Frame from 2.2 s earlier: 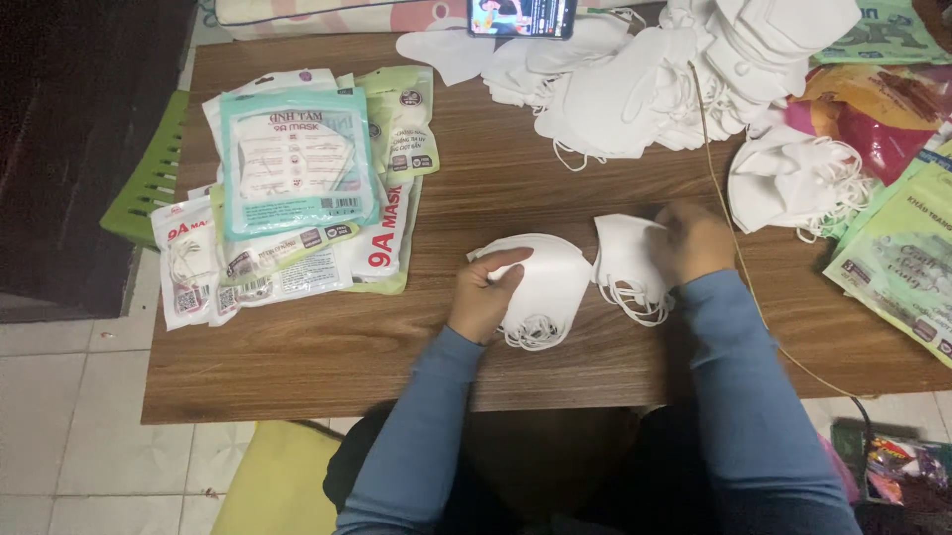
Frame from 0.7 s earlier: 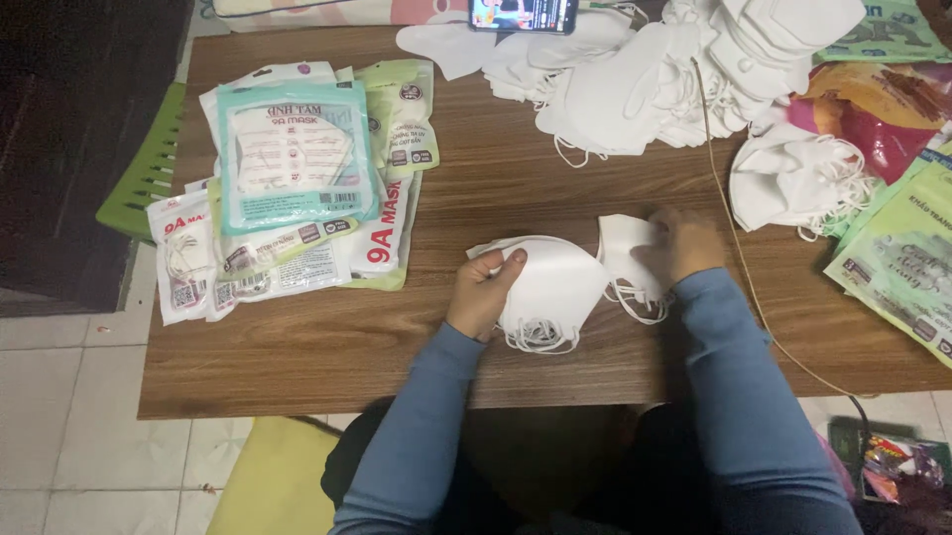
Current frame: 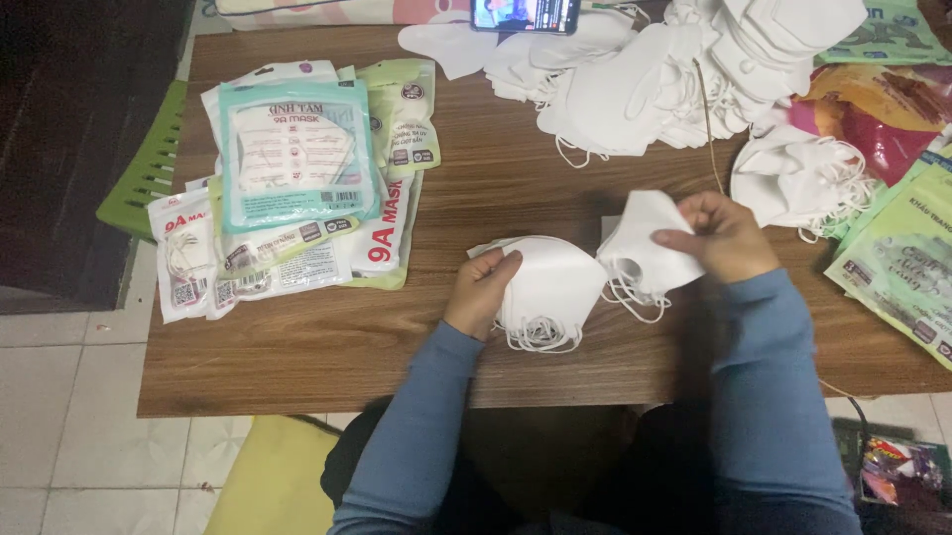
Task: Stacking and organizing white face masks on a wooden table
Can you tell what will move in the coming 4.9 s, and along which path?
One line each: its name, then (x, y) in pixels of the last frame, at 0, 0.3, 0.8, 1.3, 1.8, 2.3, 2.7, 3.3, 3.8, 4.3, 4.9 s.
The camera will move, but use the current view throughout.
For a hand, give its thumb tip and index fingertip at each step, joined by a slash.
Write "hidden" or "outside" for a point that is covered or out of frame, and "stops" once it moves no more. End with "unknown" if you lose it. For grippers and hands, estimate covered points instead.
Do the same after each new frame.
white face mask: (652, 245) (620, 272) (567, 292) (560, 293) (555, 291) (556, 292) (555, 293) hidden hidden hidden hidden
white face mask: hidden hidden (648, 247) (648, 247) (648, 247) (634, 252) (641, 247) (577, 287) (565, 294) (551, 291) (536, 271)
white face mask: hidden hidden hidden hidden hidden hidden hidden (633, 233) (633, 233) (620, 250) (638, 225)
left hand: (523, 254)/(528, 252) (520, 256)/(521, 257) (531, 254)/(539, 260) (528, 257)/(535, 260) (517, 255)/(521, 257) (519, 257)/(522, 259) (516, 258)/(518, 259) (529, 256)/(533, 258) (538, 264)/(538, 263) (522, 256)/(525, 257) (497, 243)/(503, 239)
right hand: (657, 237)/(670, 220) (624, 260)/(629, 230) (570, 281)/(578, 258) (558, 286)/(569, 261) (633, 254)/(654, 229) (631, 251)/(647, 232) (645, 239)/(655, 226) (575, 279)/(583, 269) (559, 291)/(563, 278) (625, 250)/(647, 223) (649, 219)/(660, 202)

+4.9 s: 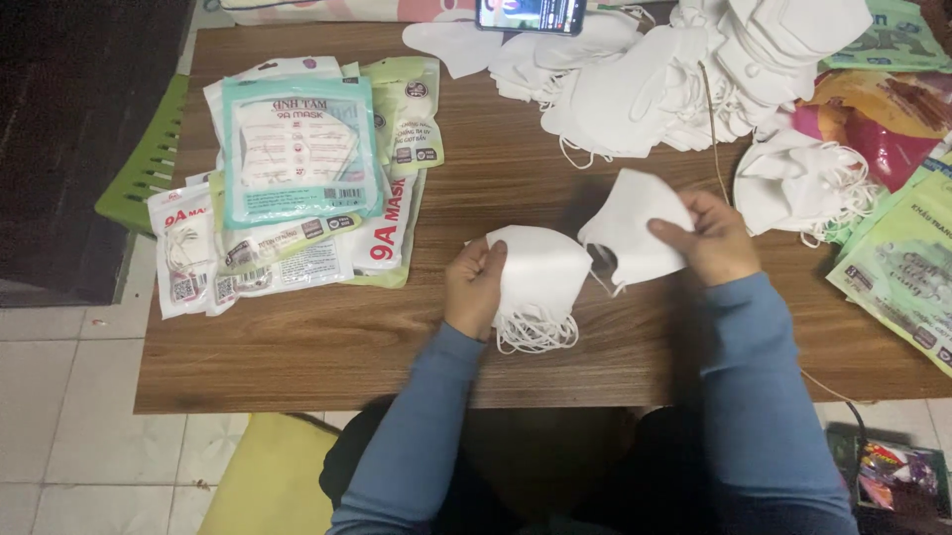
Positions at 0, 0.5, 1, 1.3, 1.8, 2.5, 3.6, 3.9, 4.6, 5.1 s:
stack of white face masks: (538, 273) (533, 277) (558, 288) (560, 290) (453, 216) (507, 245) (535, 268) (535, 268) (535, 274) (554, 288)
thick pile of white face masks: hidden hidden hidden hidden (463, 310) (605, 245) (631, 233) stops
white face mask: (640, 227) (591, 273) (569, 288) (569, 290) (452, 213) (503, 242) (536, 263) (535, 263) (534, 267) hidden
white face mask: hidden hidden hidden hidden hidden hidden (645, 241) (644, 241) (609, 281) (566, 291)
left hand: (498, 243)/(504, 239) (512, 246)/(521, 242) (530, 252)/(538, 246) (539, 261)/(545, 253) (402, 219)/(408, 204) (461, 217)/(468, 212) (506, 236)/(514, 236) (507, 237)/(516, 234) (520, 245)/(527, 243) (542, 253)/(549, 249)
right hand: (650, 222)/(661, 204) (600, 253)/(598, 242) (576, 271)/(576, 262) (572, 272)/(572, 265) (523, 279)/(523, 260) (623, 252)/(627, 244) (641, 241)/(660, 213) (652, 234)/(663, 211) (615, 250)/(621, 236) (570, 265)/(579, 253)

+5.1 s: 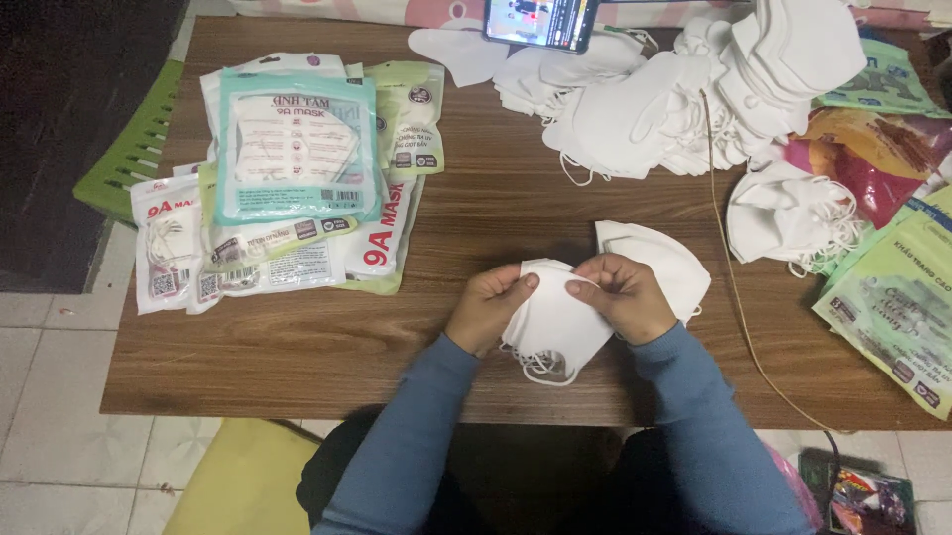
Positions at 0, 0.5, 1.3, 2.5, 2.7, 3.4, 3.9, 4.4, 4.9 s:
white face mask: (562, 317) (554, 312) (552, 306) (548, 307) (543, 308) hidden hidden hidden hidden
white face mask: (659, 267) (659, 267) (659, 267) (642, 268) (648, 270) (571, 321) (559, 309) (554, 306) hidden
white face mask: hidden hidden hidden hidden hidden (653, 269) (653, 269) (650, 270) (580, 317)
left hand: (541, 278)/(548, 273) (538, 279)/(545, 274) (535, 291)/(545, 273) (538, 284)/(542, 273) (536, 281)/(538, 271) (550, 283)/(546, 290) (534, 278)/(535, 281) (525, 275)/(528, 279) (541, 279)/(540, 280)
right hand: (568, 290)/(577, 278) (552, 300)/(573, 251) (625, 276)/(655, 232) (639, 275)/(659, 258) (648, 265)/(667, 245) (562, 308)/(572, 283) (626, 277)/(651, 237) (660, 255)/(665, 242) (579, 290)/(586, 276)

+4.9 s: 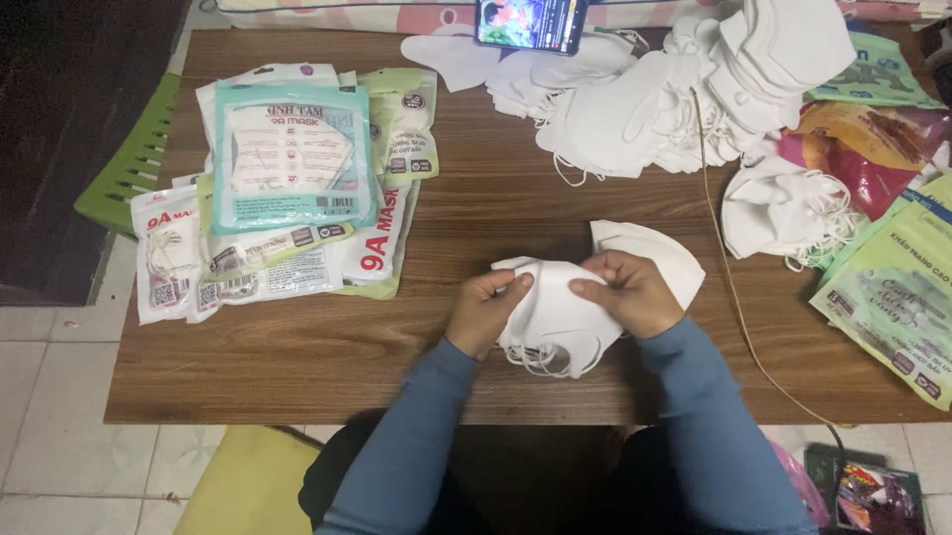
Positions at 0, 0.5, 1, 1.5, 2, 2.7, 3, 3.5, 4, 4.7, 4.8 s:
white face mask: (570, 312) (562, 322) (547, 306) (545, 308) (547, 310) (544, 310) (542, 306) hidden hidden hidden hidden
white face mask: (657, 263) (657, 263) (657, 263) (657, 263) (657, 263) (639, 273) (632, 285) (557, 315) (559, 321) (542, 302) (545, 303)
left hand: (535, 278)/(535, 279) (542, 286)/(543, 286) (522, 276)/(525, 273) (526, 277)/(531, 280) (530, 280)/(533, 281) (529, 279)/(534, 282) (522, 276)/(525, 277) (529, 276)/(532, 279) (525, 270)/(538, 288) (512, 273)/(518, 272) (510, 275)/(514, 273)
right hand: (573, 288)/(580, 274) (557, 296)/(562, 282) (628, 270)/(650, 232) (632, 275)/(654, 242) (628, 276)/(647, 255) (644, 264)/(660, 260) (635, 276)/(659, 258) (571, 295)/(574, 278) (567, 298)/(570, 283) (641, 277)/(651, 244) (642, 276)/(650, 244)

